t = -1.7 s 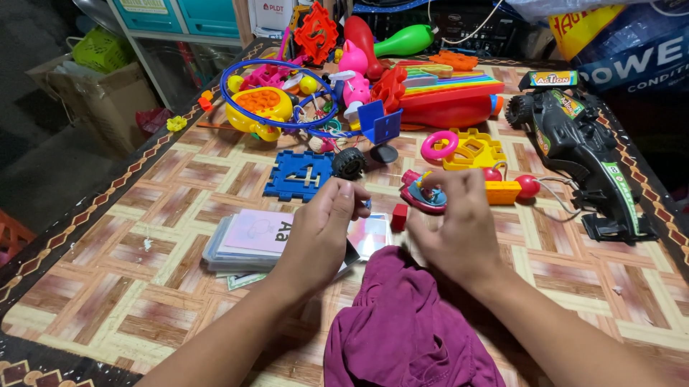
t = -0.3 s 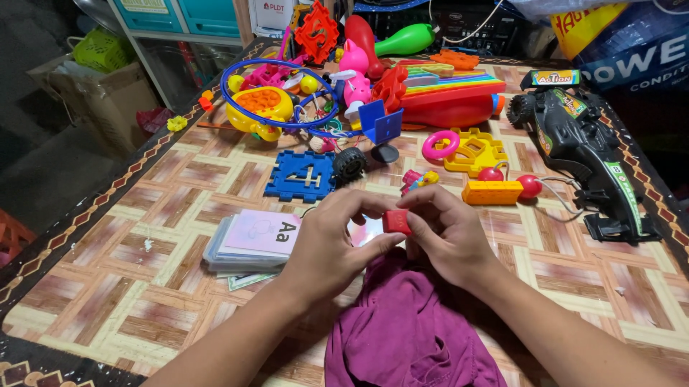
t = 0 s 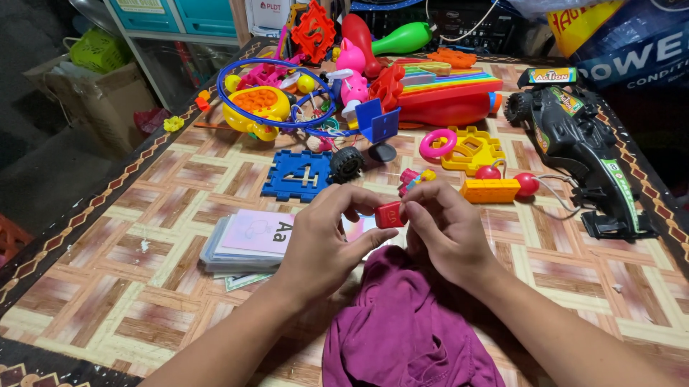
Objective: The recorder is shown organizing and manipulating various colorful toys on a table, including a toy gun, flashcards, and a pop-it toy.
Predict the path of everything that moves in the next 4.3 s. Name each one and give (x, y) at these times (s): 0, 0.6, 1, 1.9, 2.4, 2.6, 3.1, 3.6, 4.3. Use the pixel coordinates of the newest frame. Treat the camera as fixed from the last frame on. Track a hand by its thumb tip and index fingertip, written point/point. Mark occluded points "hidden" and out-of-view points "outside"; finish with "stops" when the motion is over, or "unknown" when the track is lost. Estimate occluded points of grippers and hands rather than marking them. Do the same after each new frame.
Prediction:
red toy fries carton: (390, 215) (399, 217) (405, 207) (401, 219) (398, 199) (397, 200) (393, 208) (398, 207) (404, 200)
yellow toy fries piece: (352, 121) (352, 121) (352, 121) (352, 121) (352, 121) (352, 121) (352, 121) (352, 121) (331, 81)
left hand: (395, 235)/(378, 205) (388, 234)/(371, 236) (261, 153)/(267, 183) (321, 182)/(308, 196) (352, 214)/(337, 219) (355, 218)/(340, 221) (348, 215)/(335, 219) (330, 121)/(338, 116) (350, 94)/(341, 78)
right hand: (411, 209)/(407, 203) (412, 217)/(419, 206) (408, 205)/(418, 200) (393, 228)/(400, 214) (393, 226)/(399, 209) (396, 223)/(400, 204) (393, 228)/(392, 202) (394, 224)/(397, 199) (402, 214)/(403, 194)

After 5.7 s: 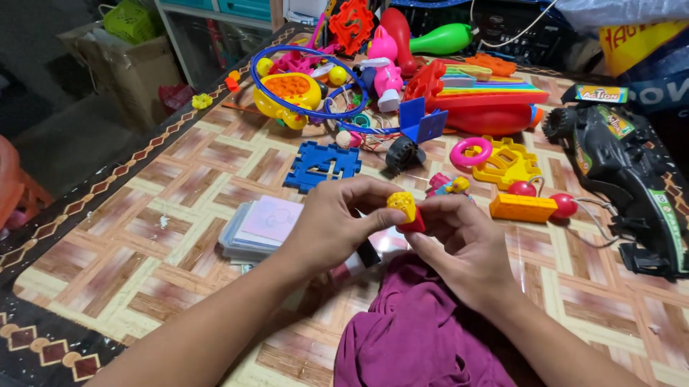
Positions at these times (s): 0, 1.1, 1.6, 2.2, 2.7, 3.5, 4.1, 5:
left hand: (402, 218)/(403, 202) (396, 229)/(394, 219) (406, 217)/(408, 197) (398, 223)/(409, 187) (406, 218)/(404, 194) (398, 198)/(405, 190) (400, 237)/(414, 190) (395, 235)/(410, 190)

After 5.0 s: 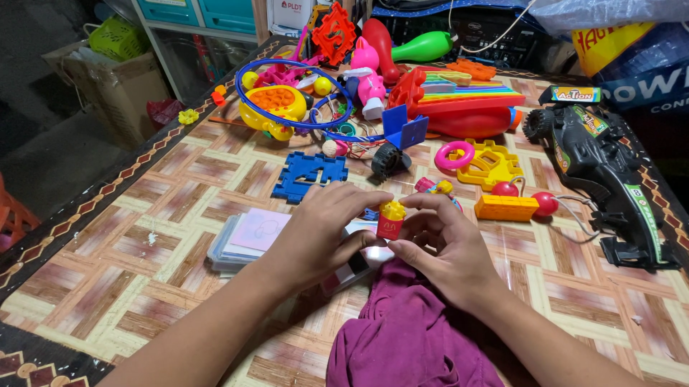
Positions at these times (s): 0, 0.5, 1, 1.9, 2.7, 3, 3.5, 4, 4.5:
red toy fries carton: (390, 227) (392, 225) (405, 226) (398, 220) (408, 253) (398, 234) (393, 224) (397, 237) (399, 246)
yellow toy fries piece: (393, 211) (394, 208) (403, 243) (394, 238) (404, 233) (393, 224) (391, 244) (378, 244) (385, 243)
left hand: (377, 242)/(388, 197) (381, 243)/(387, 197) (395, 250)/(397, 221) (388, 234)/(373, 235) (404, 278)/(405, 222) (401, 262)/(380, 231) (389, 235)/(377, 239) (396, 263)/(377, 247) (387, 265)/(369, 246)
right hand: (396, 246)/(404, 206) (400, 244)/(407, 204) (427, 221)/(401, 242) (394, 258)/(403, 214) (424, 226)/(411, 247) (418, 229)/(409, 229) (399, 262)/(403, 204) (394, 266)/(405, 223) (396, 266)/(394, 237)

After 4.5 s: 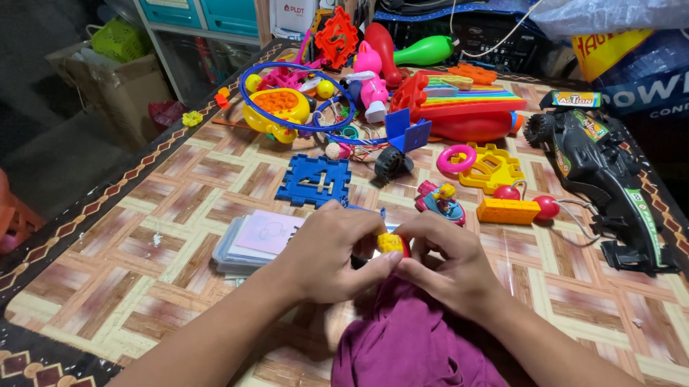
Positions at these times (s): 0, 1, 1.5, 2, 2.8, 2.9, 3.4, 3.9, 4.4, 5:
red toy fries carton: (404, 247) (61, 281) outside hidden hidden hidden hidden hidden hidden hidden
yellow toy fries piece: (390, 244) (266, 163) outside hidden hidden hidden hidden hidden hidden hidden
small pink and beige toy: (338, 151) (338, 151) (338, 151) (338, 151) (272, 131) (223, 122) (306, 169) (344, 214) (421, 266) (425, 274)
left hand: (392, 266)/(374, 248) (117, 172)/(142, 174) (77, 187)/(88, 187) (71, 195)/(86, 192) (42, 185)/(54, 174) (30, 146)/(56, 139) (268, 165)/(283, 162) (350, 228)/(363, 233) (415, 288)/(439, 257) (420, 301)/(421, 264)
right hand: (401, 266)/(398, 239) (262, 182)/(291, 168) outside (342, 170)/(343, 155) (249, 133)/(266, 121) (196, 130)/(213, 113) (284, 163)/(294, 179) (478, 265)/(458, 297) (472, 283)/(444, 251) (464, 281)/(448, 263)

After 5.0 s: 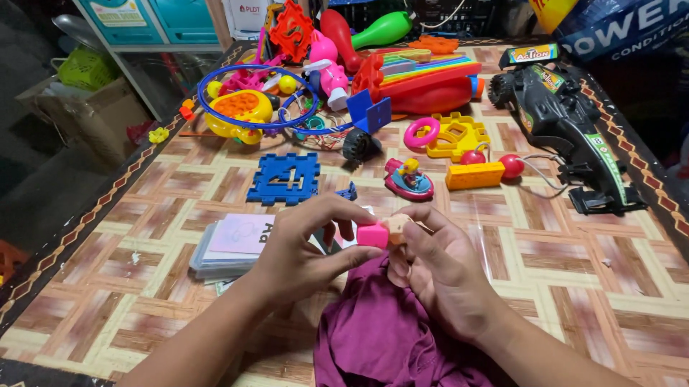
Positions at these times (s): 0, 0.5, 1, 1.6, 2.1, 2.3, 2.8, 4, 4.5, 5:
small pink and beige toy: (384, 233) (385, 233) (389, 238) (387, 243) (384, 233) (377, 222) (359, 208) (380, 230) (368, 225) (365, 237)
left hand: (375, 255)/(369, 220) (369, 247)/(367, 214) (374, 255)/(371, 210) (369, 261)/(369, 220) (381, 256)/(365, 224) (373, 235)/(361, 215) (357, 215)/(347, 203) (368, 246)/(372, 221) (367, 230)/(352, 214) (339, 210)/(340, 225)
right hand: (412, 230)/(401, 217) (421, 219)/(401, 236) (420, 220)/(407, 238) (410, 230)/(402, 250) (426, 211)/(396, 236) (415, 220)/(400, 228) (408, 234)/(410, 242) (400, 229)/(390, 223) (396, 239)/(388, 242) (389, 248)/(382, 236)

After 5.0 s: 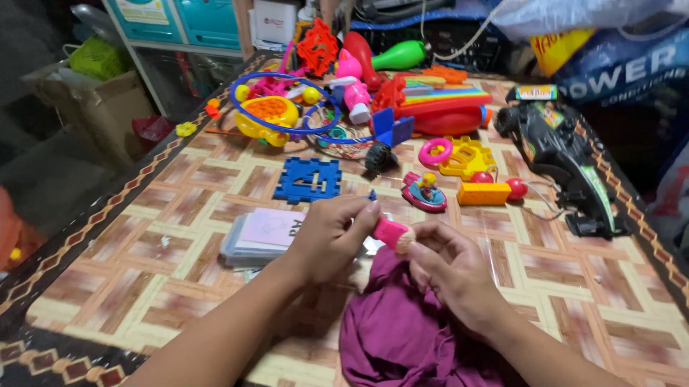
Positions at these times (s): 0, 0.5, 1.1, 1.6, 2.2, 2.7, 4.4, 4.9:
small pink and beige toy: (394, 235) (389, 230) outside hidden hidden hidden hidden hidden
flag flashcards on a ring: (369, 247) (369, 247) (369, 247) (369, 247) (369, 247) (350, 251) (371, 269) (373, 262)
left hand: (376, 208)/(372, 223) (226, 153)/(254, 189) (31, 194)/(32, 191) (15, 161)/(64, 188) (289, 280)/(286, 228) (316, 290)/(319, 212) (365, 315)/(359, 252) (384, 297)/(356, 243)
right hand: (415, 246)/(407, 237) (405, 236)/(399, 239) outside (225, 217)/(231, 200) (405, 249)/(407, 242) (368, 283)/(352, 268) unknown

